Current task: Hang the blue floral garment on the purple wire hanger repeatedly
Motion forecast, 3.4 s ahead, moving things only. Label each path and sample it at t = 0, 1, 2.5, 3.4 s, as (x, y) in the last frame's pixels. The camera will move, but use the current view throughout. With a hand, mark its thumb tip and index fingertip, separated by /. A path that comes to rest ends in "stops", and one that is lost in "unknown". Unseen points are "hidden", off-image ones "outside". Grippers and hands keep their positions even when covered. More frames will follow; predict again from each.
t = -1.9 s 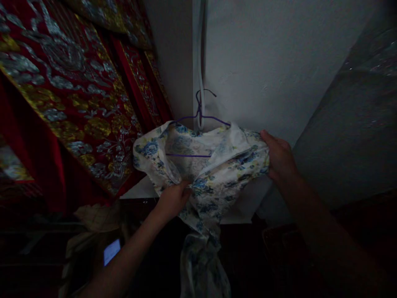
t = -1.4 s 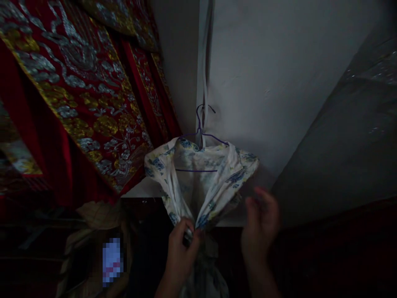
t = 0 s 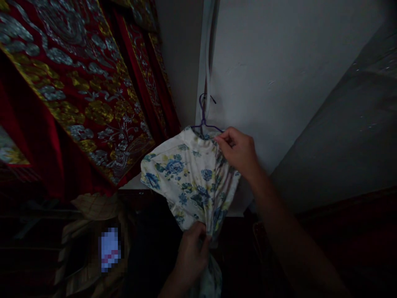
blue floral garment: (195, 192) (193, 203) (210, 244) (196, 215)
left hand: (205, 237)/(209, 239) (138, 156)/(145, 162) (194, 242)/(190, 245) (156, 178)/(162, 179)
right hand: (216, 141)/(220, 146) (194, 195)/(196, 200) (246, 263)/(226, 241) (229, 167)/(231, 171)

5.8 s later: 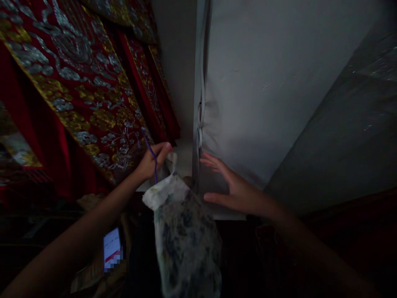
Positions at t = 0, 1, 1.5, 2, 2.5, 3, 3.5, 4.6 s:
blue floral garment: hidden (186, 213) (190, 202) (195, 203) (192, 202) (199, 202) (194, 198) (197, 203)
purple wire hanger: hidden (214, 150) (203, 137) (206, 139) stops
right hand: (207, 196)/(203, 153) (227, 183)/(240, 157) (226, 170)/(231, 140) (202, 224)/(201, 234) (196, 222)/(197, 233) (201, 230)/(200, 244) (194, 211)/(201, 221) (200, 224)/(205, 237)

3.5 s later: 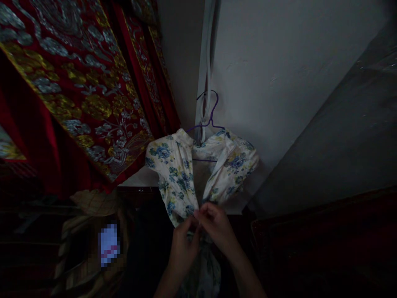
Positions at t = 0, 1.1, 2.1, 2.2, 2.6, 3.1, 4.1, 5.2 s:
blue floral garment: (195, 195) (199, 199) (203, 189) (208, 196) (210, 199) (195, 207) (212, 246) (198, 211)
left hand: (200, 226)/(204, 228) (199, 230)/(201, 237) (202, 217)/(207, 213) (201, 187)/(202, 171) (206, 152)/(211, 155) (140, 179)/(144, 184) (196, 217)/(204, 201) (156, 196)/(164, 195)
right hand: (196, 208)/(203, 218) (203, 221)/(207, 234) (221, 154)/(217, 164) (219, 157)/(217, 169) (215, 161)/(213, 173) (208, 204)/(209, 218) (213, 221)/(200, 213) (224, 165)/(219, 168)

